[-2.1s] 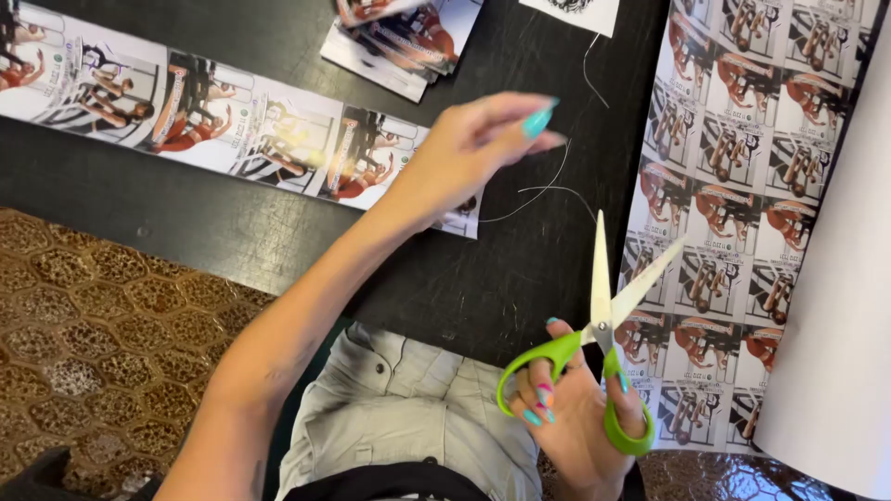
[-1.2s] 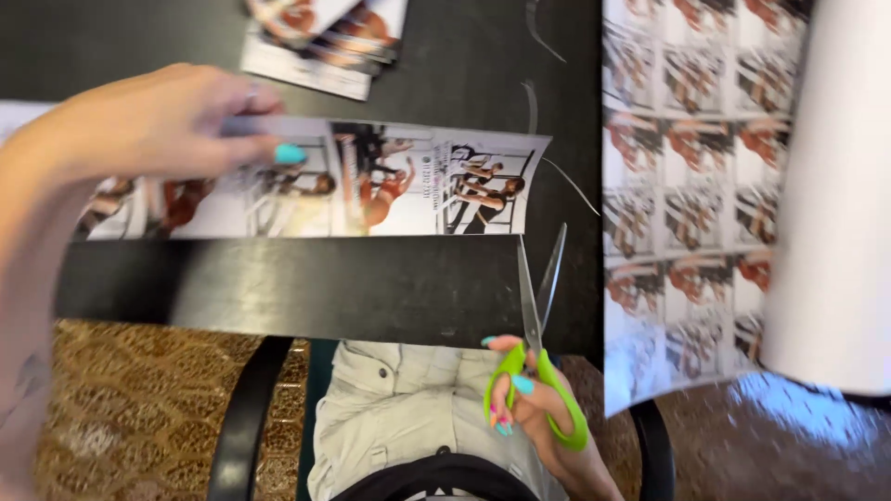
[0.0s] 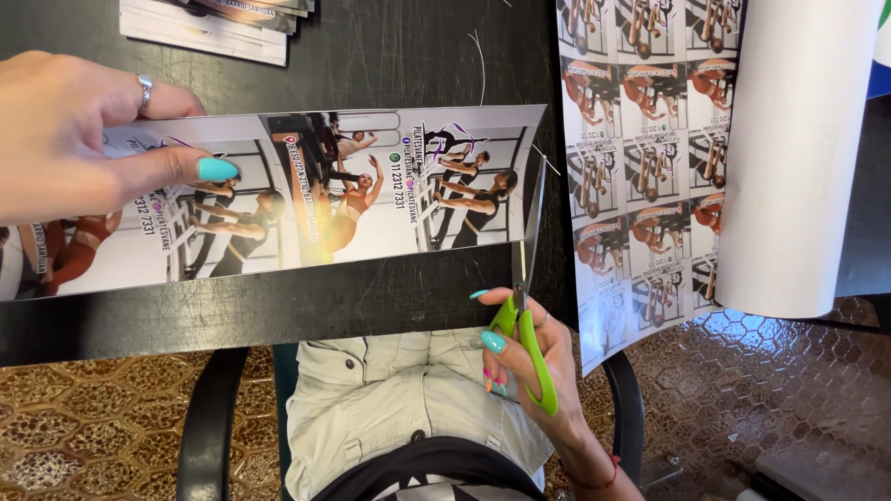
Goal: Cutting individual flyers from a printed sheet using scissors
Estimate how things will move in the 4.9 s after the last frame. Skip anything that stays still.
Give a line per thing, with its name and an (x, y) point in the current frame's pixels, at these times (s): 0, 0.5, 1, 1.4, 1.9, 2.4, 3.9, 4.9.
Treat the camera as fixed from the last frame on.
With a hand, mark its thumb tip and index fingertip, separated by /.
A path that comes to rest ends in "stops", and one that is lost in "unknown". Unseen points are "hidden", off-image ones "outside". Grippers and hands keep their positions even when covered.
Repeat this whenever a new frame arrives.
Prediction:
green-handled scissors: (519, 302) (521, 299) (515, 298) (533, 289) (540, 280) stops
long strip of printed flyers: (271, 192) (272, 194) (264, 201) (308, 207) (320, 185) (327, 187) stops
left hand: (210, 157)/(212, 170) (204, 155)/(220, 165) (269, 165)/(260, 156) (475, 178)/(443, 142) (464, 163)/(437, 140) (470, 170)/(440, 139) (469, 164)/(441, 142) (467, 157)/(442, 140)
right hand: (486, 336)/(477, 301) (488, 333)/(477, 301) (483, 335)/(475, 305) (499, 323)/(492, 290) (502, 315)/(502, 276) stops

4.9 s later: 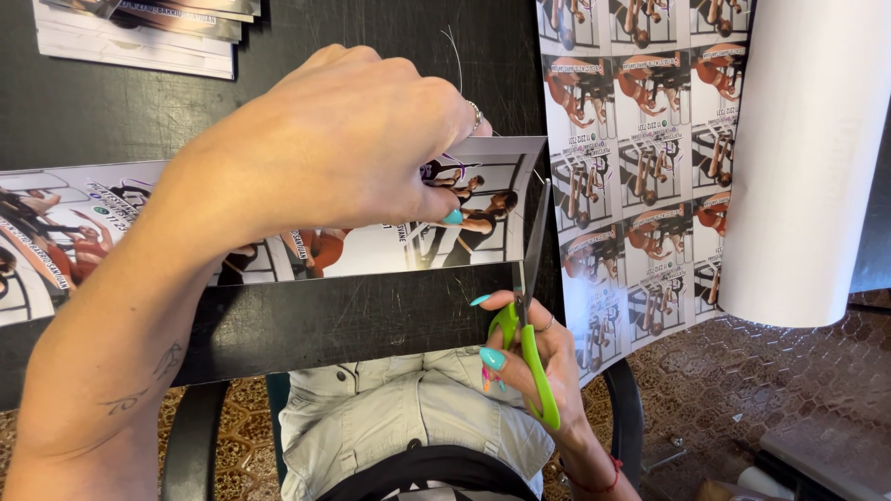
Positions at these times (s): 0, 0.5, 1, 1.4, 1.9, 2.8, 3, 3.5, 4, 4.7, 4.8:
green-handled scissors: (523, 309) (523, 307) (523, 308) (524, 306) (523, 306) (522, 308) (522, 309) (521, 304) (522, 308) (525, 329) (527, 330)
long strip of printed flyers: (271, 237) (272, 237) (271, 236) (271, 237) (272, 237) (256, 229) (251, 228) (234, 235) (230, 236) (238, 261) (237, 263)
left hand: (431, 193)/(400, 178) (433, 197)/(397, 178) (433, 195)/(409, 193) (430, 203)/(401, 180) (432, 199)/(407, 184) (436, 195)/(378, 153) (433, 198)/(377, 154) (418, 197)/(360, 153) (427, 198)/(365, 165) (433, 212)/(393, 182) (438, 214)/(389, 185)
right hand: (485, 353)/(482, 306) (485, 350)/(482, 304) (485, 351)/(482, 305) (483, 349)/(483, 303) (482, 350)/(483, 302) (481, 340)/(482, 311) (482, 336)/(481, 312) (480, 335)/(483, 314) (478, 331)/(485, 320) (474, 331)/(506, 378) (479, 335)/(510, 379)

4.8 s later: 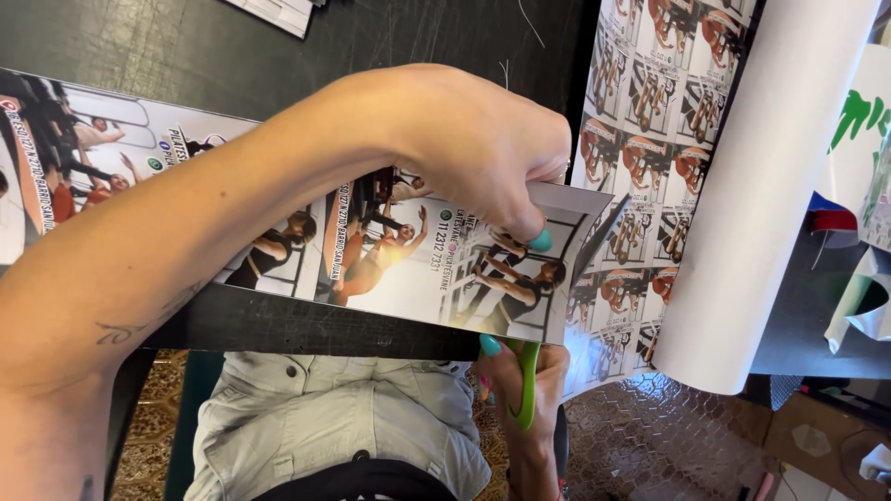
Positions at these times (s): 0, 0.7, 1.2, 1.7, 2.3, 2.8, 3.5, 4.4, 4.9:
green-handled scissors: (530, 352) (521, 362) (616, 294) (650, 325) (507, 329) (490, 306) (480, 298) stops
long strip of printed flyers: (309, 225) (302, 227) (260, 222) (272, 153) (386, 212) (385, 176) (373, 183) (348, 175) (332, 170)
left hand: (514, 226)/(492, 188) (516, 243)/(479, 200) (524, 226)/(495, 220) (320, 82)/(267, 88) (450, 134)/(407, 156) (423, 121)/(399, 119) (418, 118)/(373, 111) (387, 123)/(370, 102) (401, 119)/(371, 101)
right hand: (484, 349)/(507, 396) (484, 350)/(500, 390) (573, 324)/(561, 275) (599, 376)/(589, 333) (460, 376)/(464, 314) (438, 347)/(447, 297) (432, 339)/(440, 292) (434, 326)/(436, 298) (433, 324)/(437, 305)

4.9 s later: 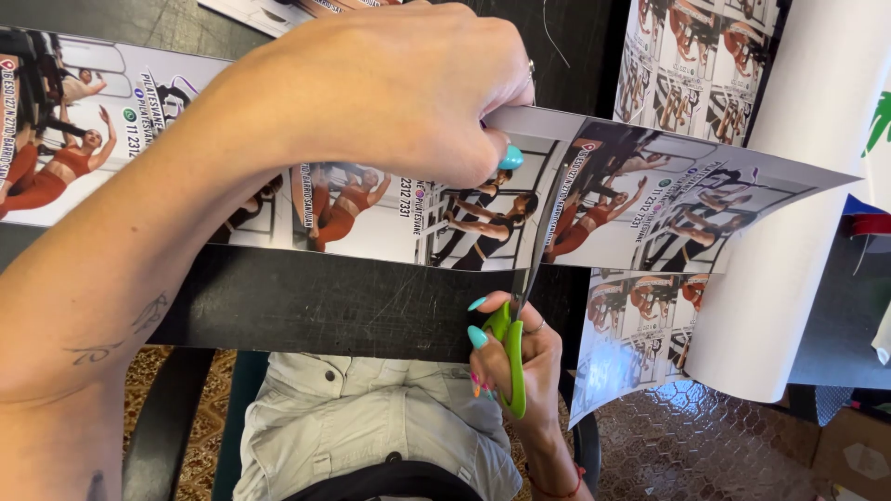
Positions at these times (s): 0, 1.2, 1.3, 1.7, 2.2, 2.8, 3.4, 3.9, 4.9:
green-handled scissors: (514, 310) (515, 313) (514, 315) (521, 319) (515, 330) (512, 341) (534, 309) (612, 242) (513, 384)
long strip of printed flyers: (397, 195) (384, 194) (382, 193) (369, 216) (362, 216) (266, 198) (253, 165) (220, 169) (345, 258)
single pilates flyer: hidden hidden hidden hidden hidden (670, 235) (657, 130) (539, 147) (539, 147)
left hand: (455, 150)/(431, 137) (499, 129)/(589, 87) (476, 128)/(571, 165) (488, 165)/(599, 196) (488, 164)/(598, 207) (484, 167)/(595, 204) (498, 110)/(601, 102) (480, 200)/(460, 141) (519, 329)/(505, 288)
right hand: (473, 330)/(475, 313) (471, 335)/(475, 323) (471, 335)/(474, 326) (473, 340)/(480, 322) (471, 341)/(467, 331) (467, 342)/(469, 348) (479, 327)/(489, 313) (525, 254)/(570, 236) (480, 417)/(475, 368)

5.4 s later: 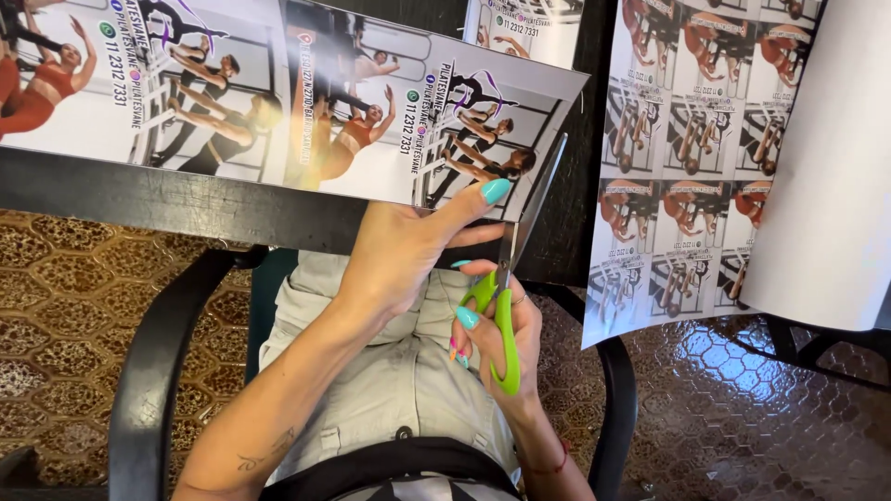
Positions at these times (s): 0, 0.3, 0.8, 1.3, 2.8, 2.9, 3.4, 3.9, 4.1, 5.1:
green-handled scissors: (503, 278) (502, 276) (502, 274) (496, 273) (508, 262) (510, 262) (513, 261) (509, 260) (532, 252) (454, 268)
long strip of printed flyers: (285, 104) (284, 100) (281, 99) (260, 97) (264, 118) (270, 115) (275, 110) (266, 110) (230, 105) (219, 4)
left hand: (492, 190)/(485, 150) (492, 186)/(488, 150) (484, 188)/(479, 151) (478, 185)/(472, 147) (493, 218)/(488, 189) (493, 225)/(488, 194) (489, 235)/(488, 204) (487, 230)/(487, 204) (467, 204)/(457, 159) (354, 48)/(324, 10)
right hand: (464, 310)/(464, 272) (463, 304)/(463, 269) (460, 301)/(461, 273) (451, 295)/(457, 279) (461, 286)/(474, 259) (465, 287)/(478, 261) (466, 285)/(478, 262) (463, 278)/(471, 265) (482, 274)/(492, 248) (429, 312)/(405, 287)

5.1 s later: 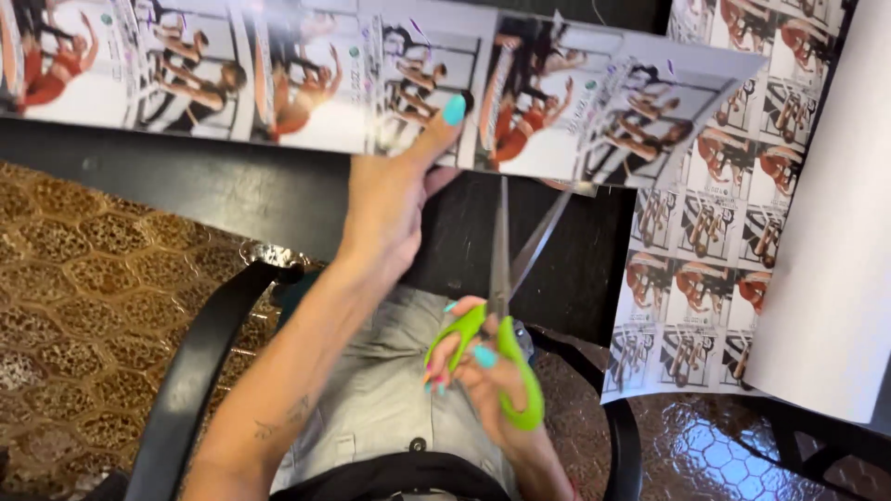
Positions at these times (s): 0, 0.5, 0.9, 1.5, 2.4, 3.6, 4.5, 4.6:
green-handled scissors: (498, 306) (504, 287) (500, 284) (501, 283) (495, 281) (511, 258) stops
long strip of printed flyers: (362, 84) (432, 130) (420, 127) (420, 129) (389, 117) (373, 99) (321, 99) (323, 105)
left hand: (455, 125)/(431, 95) (529, 174)/(491, 132) (515, 171)/(496, 144) (519, 169)/(497, 150) (511, 158)/(480, 116) (512, 155)/(492, 120) (511, 177)/(507, 148) (512, 184)/(510, 168)
right hand: (475, 340)/(452, 318) (463, 319)/(467, 278) (459, 312)/(463, 278) (460, 310)/(465, 277) (454, 299)/(459, 288) (457, 289)/(467, 286) (463, 277)/(476, 323) (464, 275)/(477, 326)

